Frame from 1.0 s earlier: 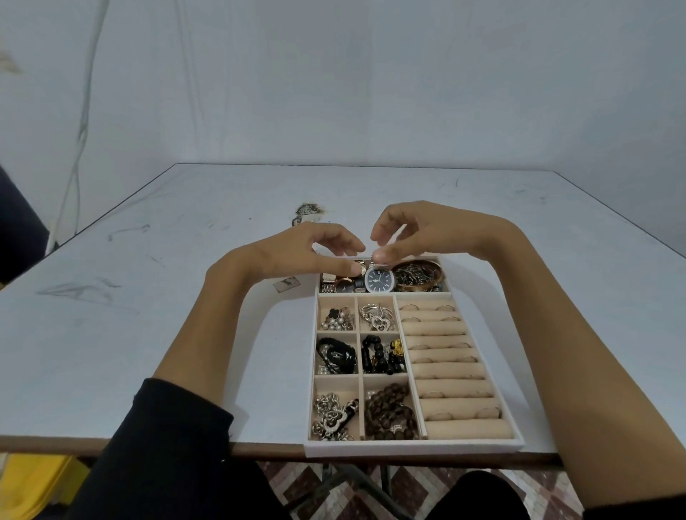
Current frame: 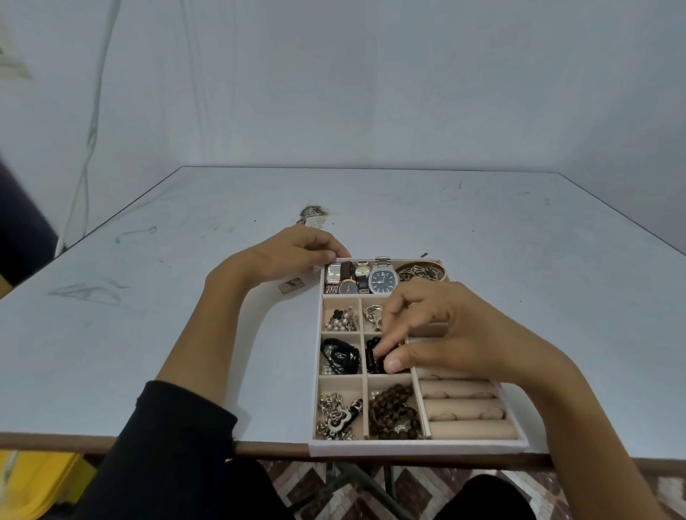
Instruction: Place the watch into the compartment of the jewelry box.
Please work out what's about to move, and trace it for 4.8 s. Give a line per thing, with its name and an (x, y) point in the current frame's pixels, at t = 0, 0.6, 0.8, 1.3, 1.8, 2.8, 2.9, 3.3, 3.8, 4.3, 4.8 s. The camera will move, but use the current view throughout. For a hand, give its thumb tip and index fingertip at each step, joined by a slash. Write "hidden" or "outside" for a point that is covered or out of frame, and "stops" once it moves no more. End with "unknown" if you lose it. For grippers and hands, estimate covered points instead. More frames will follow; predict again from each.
white jewelry box with compartments: (399, 353) (402, 353) (402, 353) (402, 354) (399, 305) (387, 205) (384, 206) stops
silver watch with dark blue dial: (383, 281) (383, 281) (383, 281) (384, 282) (383, 244) (378, 172) (375, 174) (375, 178) stops
left hand: (331, 256)/(347, 259) (331, 280)/(324, 251) (345, 288)/(330, 249) (345, 289)/(332, 250) (344, 242)/(335, 215) (332, 154)/(331, 160) (328, 154)/(329, 160) (331, 154)/(331, 162) (335, 157)/(333, 167) stops
right hand: (380, 361)/(371, 348) (466, 270)/(443, 255) (448, 264)/(430, 265) (451, 270)/(454, 245) (452, 231)/(454, 206) (424, 154)/(415, 178) (423, 157)/(415, 181) (423, 162)/(415, 183) (420, 166)/(404, 192) (417, 162)/(404, 193) (416, 160)/(399, 192)

